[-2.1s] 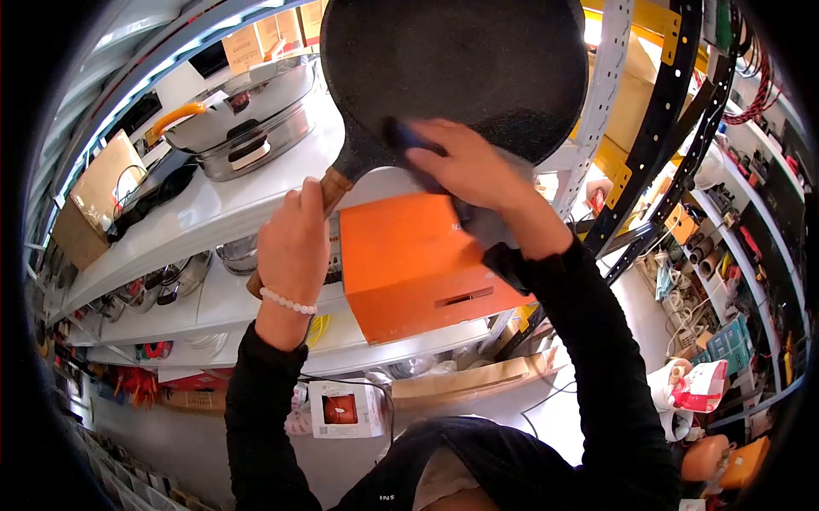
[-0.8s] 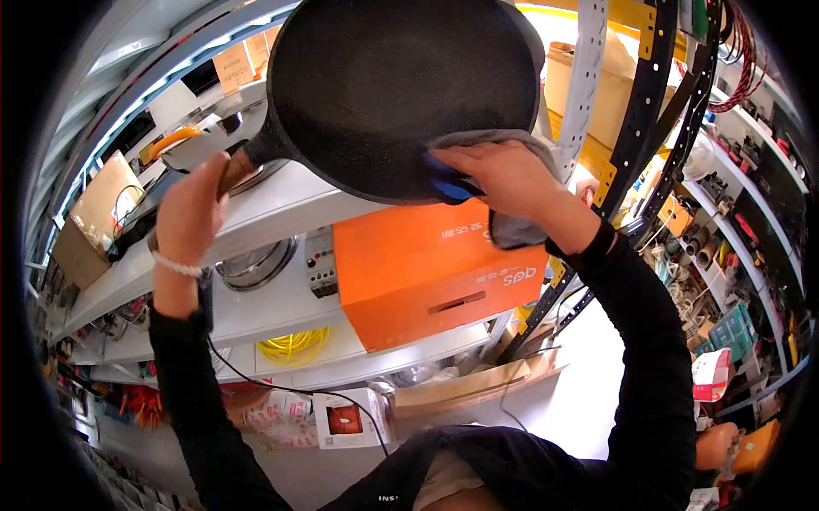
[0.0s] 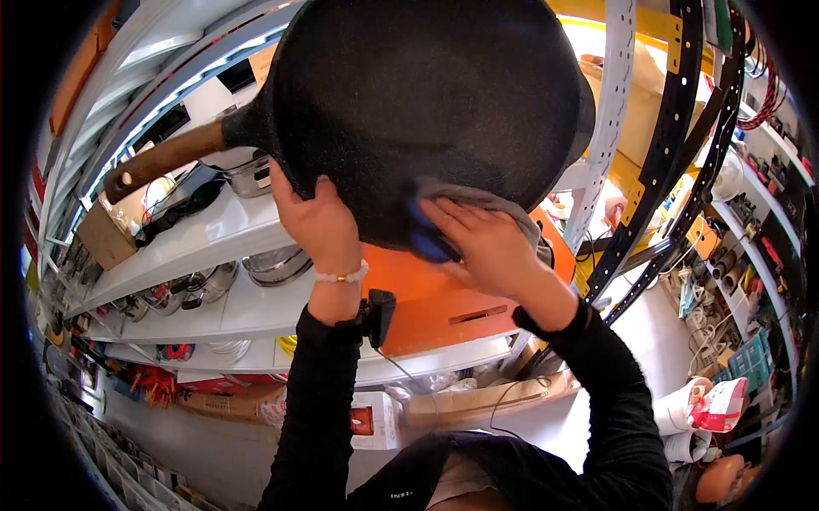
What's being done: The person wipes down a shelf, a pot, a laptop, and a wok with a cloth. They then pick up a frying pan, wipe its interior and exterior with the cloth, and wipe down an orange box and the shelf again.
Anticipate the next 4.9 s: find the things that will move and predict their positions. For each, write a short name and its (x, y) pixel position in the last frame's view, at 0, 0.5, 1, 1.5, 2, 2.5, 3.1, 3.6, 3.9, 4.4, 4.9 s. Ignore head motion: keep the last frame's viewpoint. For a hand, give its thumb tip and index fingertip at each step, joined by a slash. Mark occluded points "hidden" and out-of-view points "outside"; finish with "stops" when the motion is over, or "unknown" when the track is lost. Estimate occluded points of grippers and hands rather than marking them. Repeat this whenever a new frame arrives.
black wok with wooden handle: (425, 109) (430, 117) (428, 112) (436, 109) (420, 110) (419, 112) (437, 123) (422, 114) (408, 109) (397, 103) (401, 101)
blue and gray cloth: (471, 215) (512, 210) (526, 179) (463, 274) (526, 146) (500, 175) (445, 238) (536, 162) (507, 204) (515, 133) (521, 122)
left hand: (324, 174)/(278, 151) (324, 169)/(282, 136) (317, 165)/(279, 133) (322, 161)/(287, 129) (321, 166)/(284, 138) (324, 165)/(287, 133) (316, 160)/(286, 125) (298, 140)/(274, 100) (295, 143)/(276, 103) (293, 148)/(271, 110) (296, 129)/(275, 88)
right hand: (453, 246)/(431, 207) (462, 228)/(443, 187) (498, 191)/(479, 153) (470, 202)/(448, 182) (554, 38)/(507, 21) (491, 167)/(497, 126) (477, 281)/(438, 228) (570, 204)/(542, 164) (545, 213)/(513, 191) (543, 132)/(516, 107) (506, 146)/(517, 101)

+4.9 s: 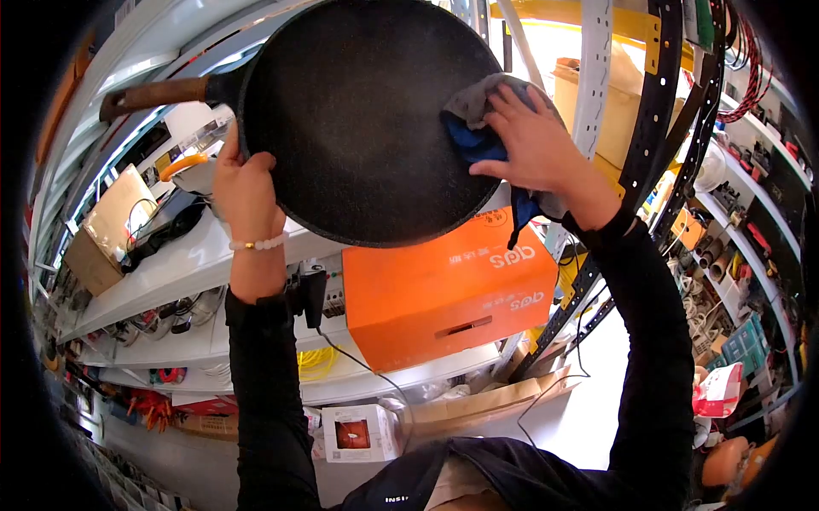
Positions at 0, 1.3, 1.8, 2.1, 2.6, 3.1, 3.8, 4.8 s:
black wok with wooden handle: (374, 121) (390, 145) (379, 200) (363, 258) (258, 412) (289, 467) (357, 432) (344, 429)
blue and gray cloth: (496, 134) (477, 232) (510, 235) (487, 304) (294, 438) (325, 469) (378, 431) (349, 422)
left hand: (270, 156)/(248, 113) (268, 174)/(258, 121) (267, 297)/(252, 243) (252, 360)/(239, 313) (216, 456)/(208, 433) (253, 486)/(248, 478) (328, 453)/(323, 449) (301, 445)/(294, 432)
right hand: (482, 160)/(492, 113) (503, 238)/(490, 229) (545, 238)/(529, 225) (521, 308)/(503, 302) (311, 446)/(305, 445) (340, 473)/(328, 472) (382, 434)/(382, 434) (353, 424)/(359, 409)

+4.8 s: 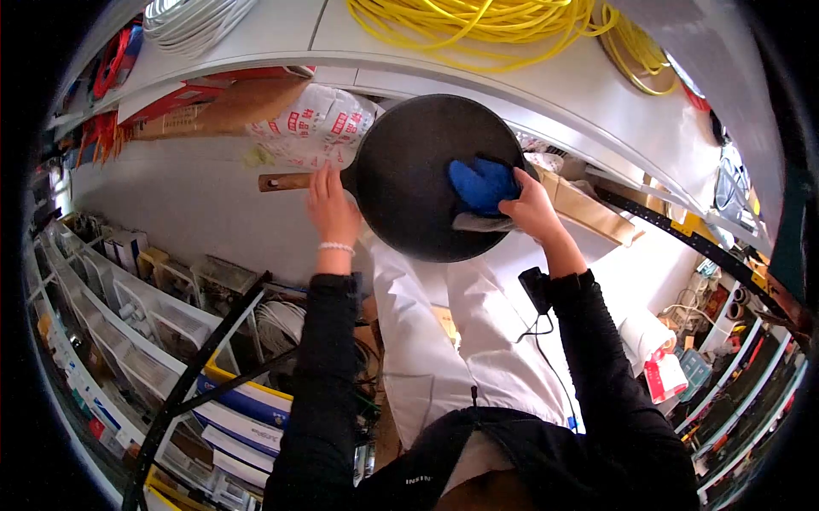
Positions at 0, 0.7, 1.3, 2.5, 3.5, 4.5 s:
blue and gray cloth: (482, 192) (400, 146) (460, 159) (420, 172) (458, 137) (447, 115)
left hand: (348, 197)/(340, 169) (326, 180)/(327, 180) (402, 210)/(403, 192) (447, 248)/(448, 227) (431, 250)/(436, 238) (448, 251)/(448, 236)
right hand: (499, 207)/(509, 171) (368, 179)/(389, 150) (449, 195)/(458, 163) (422, 207)/(415, 180) (486, 142)/(466, 124) (457, 90)/(447, 92)

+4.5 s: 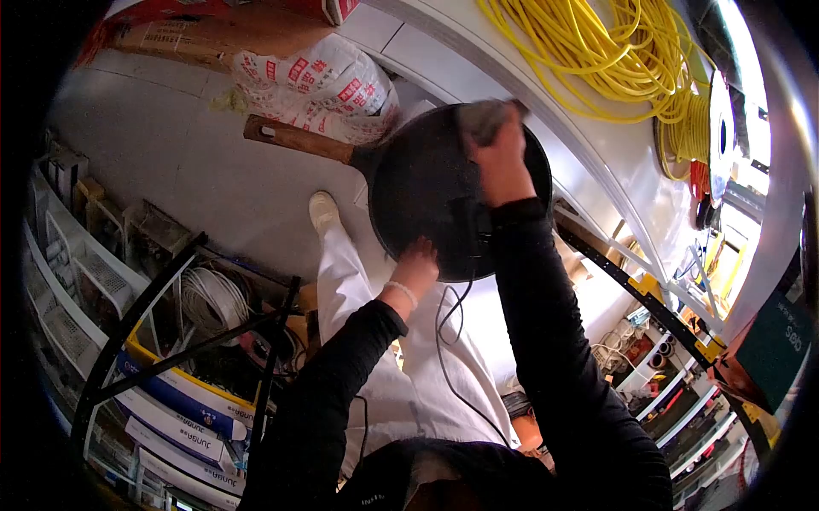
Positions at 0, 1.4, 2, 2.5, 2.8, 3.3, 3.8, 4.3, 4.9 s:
blue and gray cloth: (486, 128) (482, 173) (453, 235) (454, 227) (428, 231) (334, 273) (416, 225) (466, 183) (465, 205)
left hand: (429, 265)/(431, 248) (428, 279)/(435, 266) (414, 278)/(408, 270) (430, 249)/(420, 238) (313, 258)/(331, 229) (173, 300)/(192, 263) (345, 255)/(330, 224) (434, 194)/(439, 168) (328, 172)/(336, 149)
right hand: (509, 107)/(495, 104) (490, 190)/(489, 181) (462, 253)/(452, 229) (455, 271)/(464, 242) (454, 270)/(459, 241) (423, 309)/(420, 271) (542, 251)/(536, 235) (443, 193)/(463, 157) (435, 232)/(444, 195)

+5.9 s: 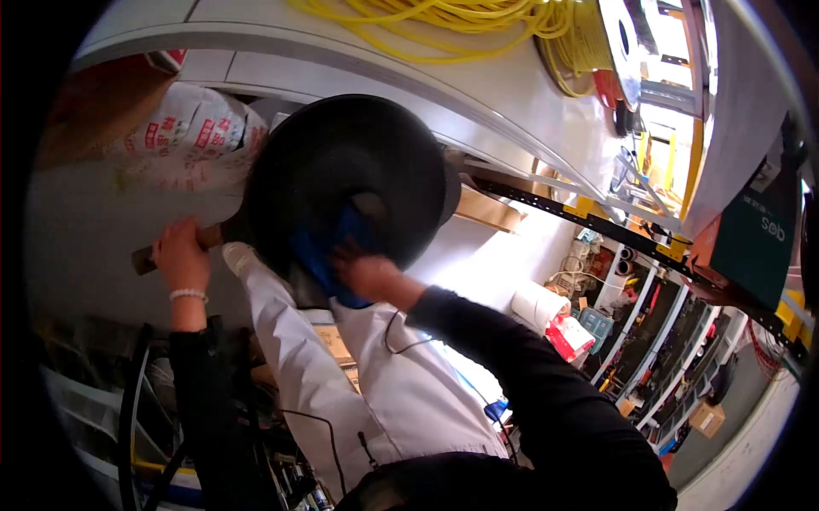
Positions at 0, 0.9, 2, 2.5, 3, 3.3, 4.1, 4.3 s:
black wok with wooden handle: (346, 194) (346, 189) (354, 198) (352, 194) (387, 281) (331, 248) (330, 192) (340, 191)
blue and gray cloth: (335, 253) (350, 180) (420, 141) (451, 168) (472, 171) (504, 212) (456, 170) (455, 178)
left hand: (195, 243)/(195, 226) (218, 243)/(219, 219) (234, 259)/(233, 243) (232, 255)/(233, 243) (286, 361)/(275, 335) (283, 372)/(272, 352) (296, 290)/(284, 298) (315, 285)/(302, 289)
right hand: (341, 275)/(329, 256) (330, 204)/(328, 161) (427, 159)/(444, 126) (462, 158)/(467, 157) (502, 179)/(491, 176) (534, 211)/(506, 203) (486, 180)/(475, 158) (474, 191)/(471, 170)

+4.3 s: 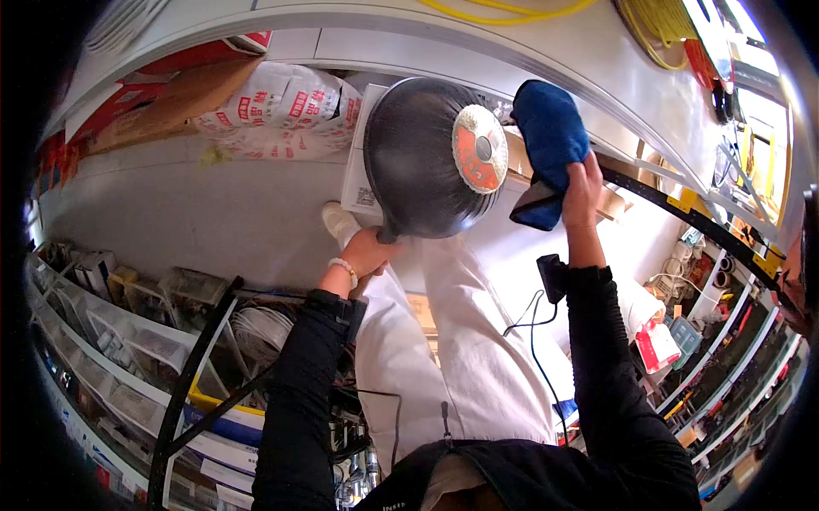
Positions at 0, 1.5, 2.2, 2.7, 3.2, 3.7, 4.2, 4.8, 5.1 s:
black wok with wooden handle: (435, 158) (485, 176) (603, 404) (631, 484) (719, 427) (678, 438) outside outside (610, 488)
blue and gray cloth: (548, 148) (479, 231) (551, 420) (605, 476) (699, 414) (718, 360) (725, 459) (684, 402) (674, 365)
left hand: (403, 247)/(390, 251) (438, 305)/(433, 292) (486, 483)/(469, 495) outside outside/(471, 503) (359, 509)/(352, 497) outside unknown
right hand: (567, 163)/(564, 141) (479, 272)/(460, 240) (528, 442)/(535, 440) (573, 477)/(612, 481) (686, 423)/(723, 399) (732, 365)/(744, 328) unknown

